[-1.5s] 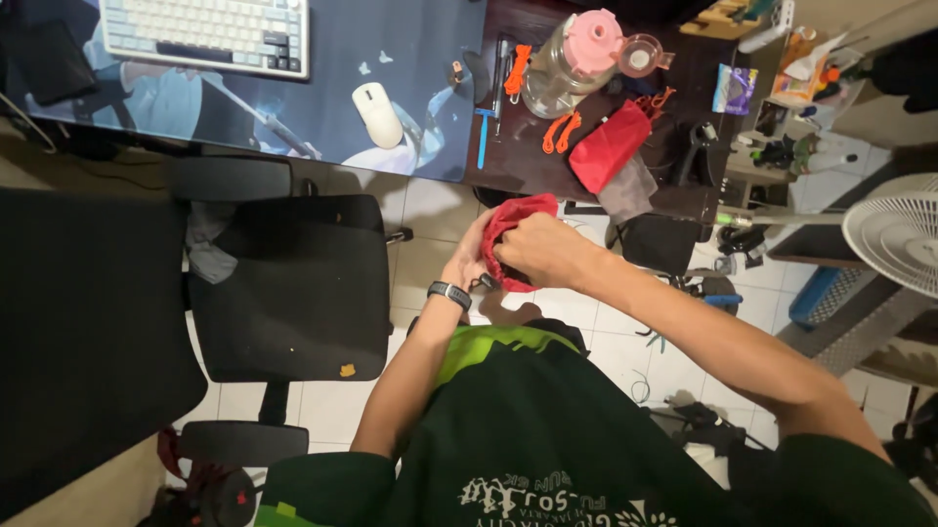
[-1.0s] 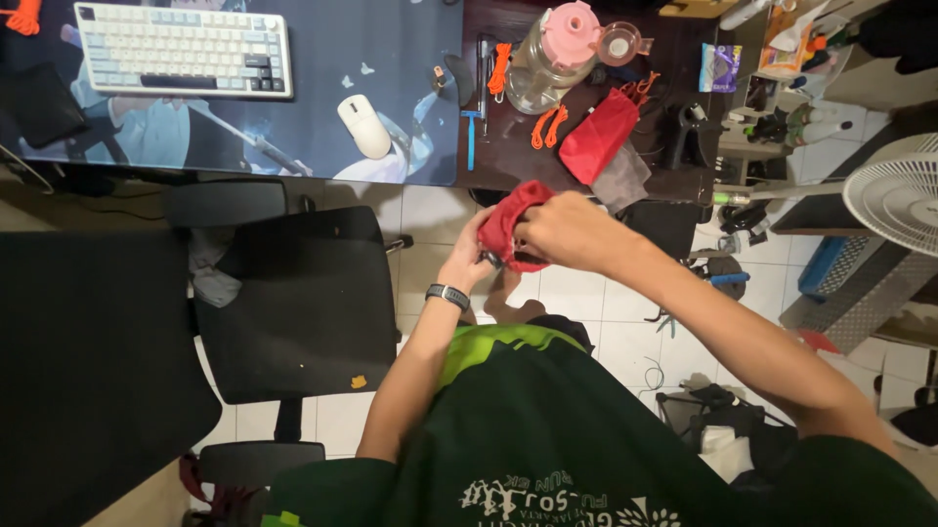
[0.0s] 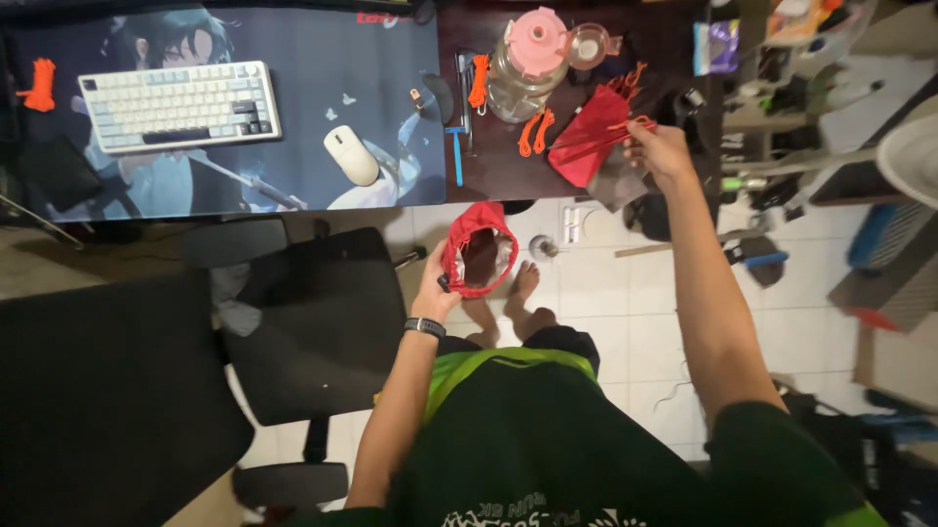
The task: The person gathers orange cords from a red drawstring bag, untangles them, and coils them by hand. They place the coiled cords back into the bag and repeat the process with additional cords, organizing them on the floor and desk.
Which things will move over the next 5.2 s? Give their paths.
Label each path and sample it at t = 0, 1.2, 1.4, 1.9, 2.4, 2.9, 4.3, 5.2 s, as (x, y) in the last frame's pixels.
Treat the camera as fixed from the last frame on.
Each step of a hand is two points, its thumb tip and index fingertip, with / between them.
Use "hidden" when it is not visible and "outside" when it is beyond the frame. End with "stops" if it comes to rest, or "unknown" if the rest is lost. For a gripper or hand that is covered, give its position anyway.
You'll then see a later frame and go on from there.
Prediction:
red drawstring bag: (479, 249) (472, 244) (480, 241) (524, 257) (523, 269) (563, 271) (560, 305) (588, 305)
bunch of red tent stakes with orange loops: (601, 141) (585, 118) (593, 138) (593, 138) (593, 138) (593, 138) hidden hidden
left hand: (449, 239)/(463, 236) (450, 226)/(468, 225) (459, 226)/(478, 224) (487, 237)/(503, 235) (486, 257)/(505, 252) (508, 258)/(526, 254) (555, 295)/(553, 296) (587, 296)/(582, 295)
right hand: (632, 121)/(629, 129) (606, 120)/(611, 128) (592, 136)/(594, 138) (584, 281)/(584, 266) (600, 214)/(601, 211) (633, 282)/(631, 272) (583, 318)/(580, 316) (584, 329)/(583, 327)

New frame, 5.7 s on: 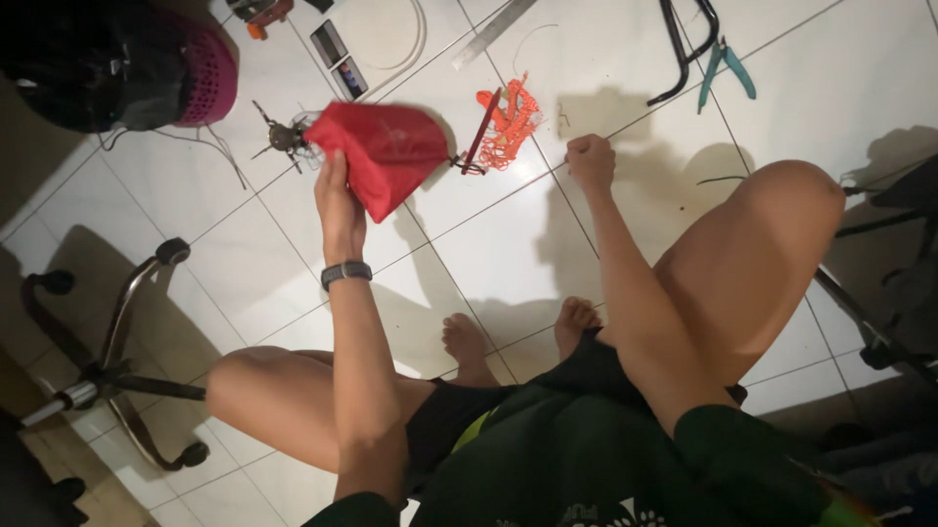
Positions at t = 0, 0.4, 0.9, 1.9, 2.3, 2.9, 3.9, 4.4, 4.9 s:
red drawstring bag: (381, 154) (407, 195) (435, 200) (475, 190) (453, 198) stops
single red tent stake: (481, 130) (481, 130) (531, 126) (633, 117) (611, 156) hidden (629, 80) (575, 70) (568, 123)
long loose orange cord: (497, 151) (497, 151) (497, 151) (497, 151) (497, 151) (508, 139) (488, 186) (512, 233) (512, 233)
bundled orange cord: (488, 102) (488, 102) (488, 102) (488, 102) (488, 102) (488, 102) (488, 102) (488, 102) (465, 120)
bundled orange cord: (520, 97) (520, 97) (520, 97) (520, 97) (520, 97) (543, 92) (557, 91) (560, 76) (549, 132)
left hand: (340, 152)/(353, 145) (371, 234)/(367, 233) (458, 250)/(432, 216) (447, 223)/(426, 208) (422, 225)/(399, 207) (521, 138)/(513, 121) (503, 186)/(502, 164) (514, 134)/(505, 135) (489, 130)/(474, 115)
right hand: (573, 147)/(569, 148) (526, 128)/(527, 128) (523, 124)/(516, 107) (660, 140)/(664, 123) (607, 164)/(621, 163) (557, 127)/(556, 113) (609, 92)/(613, 99) (548, 87)/(567, 90) (542, 140)/(530, 111)

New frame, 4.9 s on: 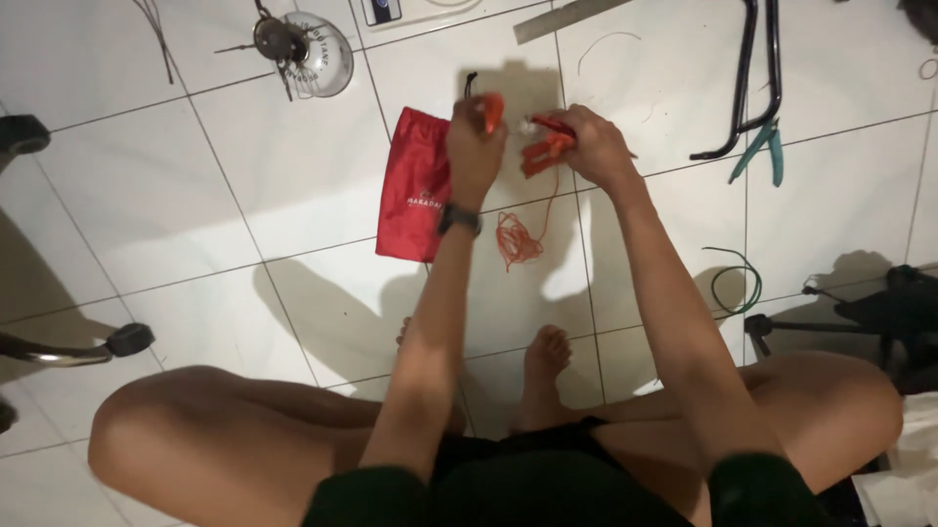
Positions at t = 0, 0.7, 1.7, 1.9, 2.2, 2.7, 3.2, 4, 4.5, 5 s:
single red tent stake: (577, 135) (580, 177) (588, 203) (583, 202) (586, 210) (540, 178) stops
long loose orange cord: (516, 240) (516, 240) (539, 288) (534, 284) (528, 274) (553, 215) outside hidden hidden hidden
bundled orange cord: (492, 111) (512, 238) (555, 251) stops
bundled orange cord: (545, 148) (542, 188) (547, 223) stops
bundled orange cord: (538, 165) (531, 197) (453, 190) stops
bundled orange cord: (564, 142) hidden (581, 211) (577, 211) (526, 172) stops
left hand: (502, 123)/(489, 103) (512, 252)/(508, 235) (528, 277)/(538, 248) (529, 276)/(523, 264) (525, 272)/(527, 260) (548, 205)/(544, 192) outside unknown
right hand: (554, 148)/(550, 115) (559, 189)/(557, 175) (578, 226)/(582, 209) (579, 228)/(585, 205) (588, 233)/(590, 205) (598, 214)/(610, 184) (695, 103)/(673, 112) unknown

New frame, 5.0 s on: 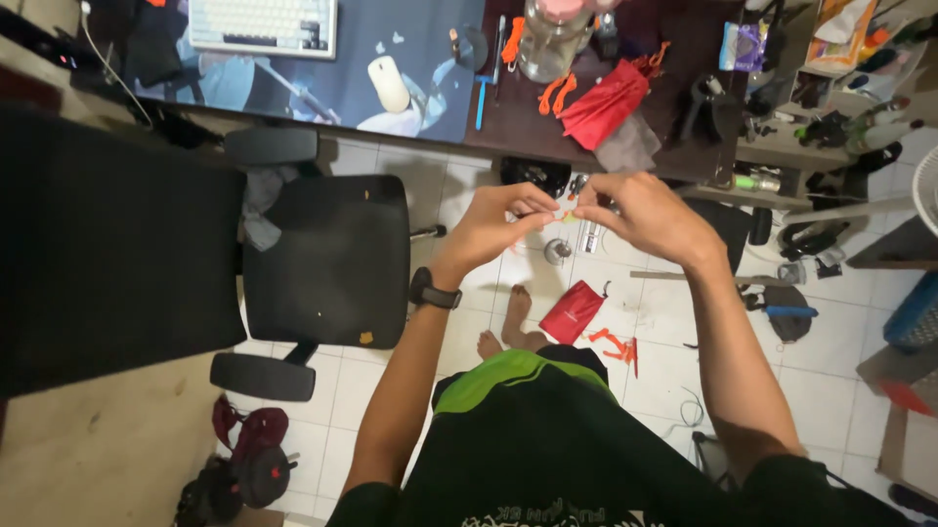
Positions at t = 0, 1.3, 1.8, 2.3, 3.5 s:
long loose orange cord: (567, 215) (501, 215) (489, 181) (492, 124) (528, 200)
left hand: (550, 217)/(554, 206) (484, 207)/(480, 197) (454, 163)/(467, 174) (416, 119)/(428, 113) (505, 195)/(508, 197)
right hand: (576, 214)/(588, 206) (518, 223)/(517, 225) (502, 192)/(496, 201) (517, 216)/(506, 209) (522, 205)/(521, 195)

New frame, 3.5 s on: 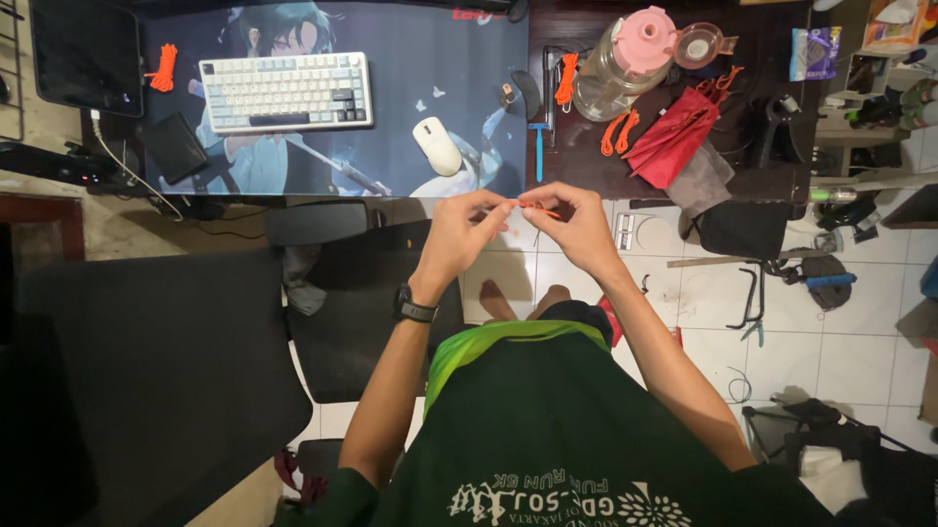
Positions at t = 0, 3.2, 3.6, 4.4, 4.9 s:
long loose orange cord: (531, 206) (724, 256) (591, 229) (533, 183) (495, 191)
left hand: (508, 207)/(510, 207) (436, 236)/(439, 221) (575, 238)/(584, 234) (519, 160)/(541, 150) (493, 192)/(524, 194)
right hand: (525, 212)/(522, 201) (880, 251)/(850, 226) (613, 231)/(605, 220) (552, 221)/(540, 211) (530, 207)/(520, 205)

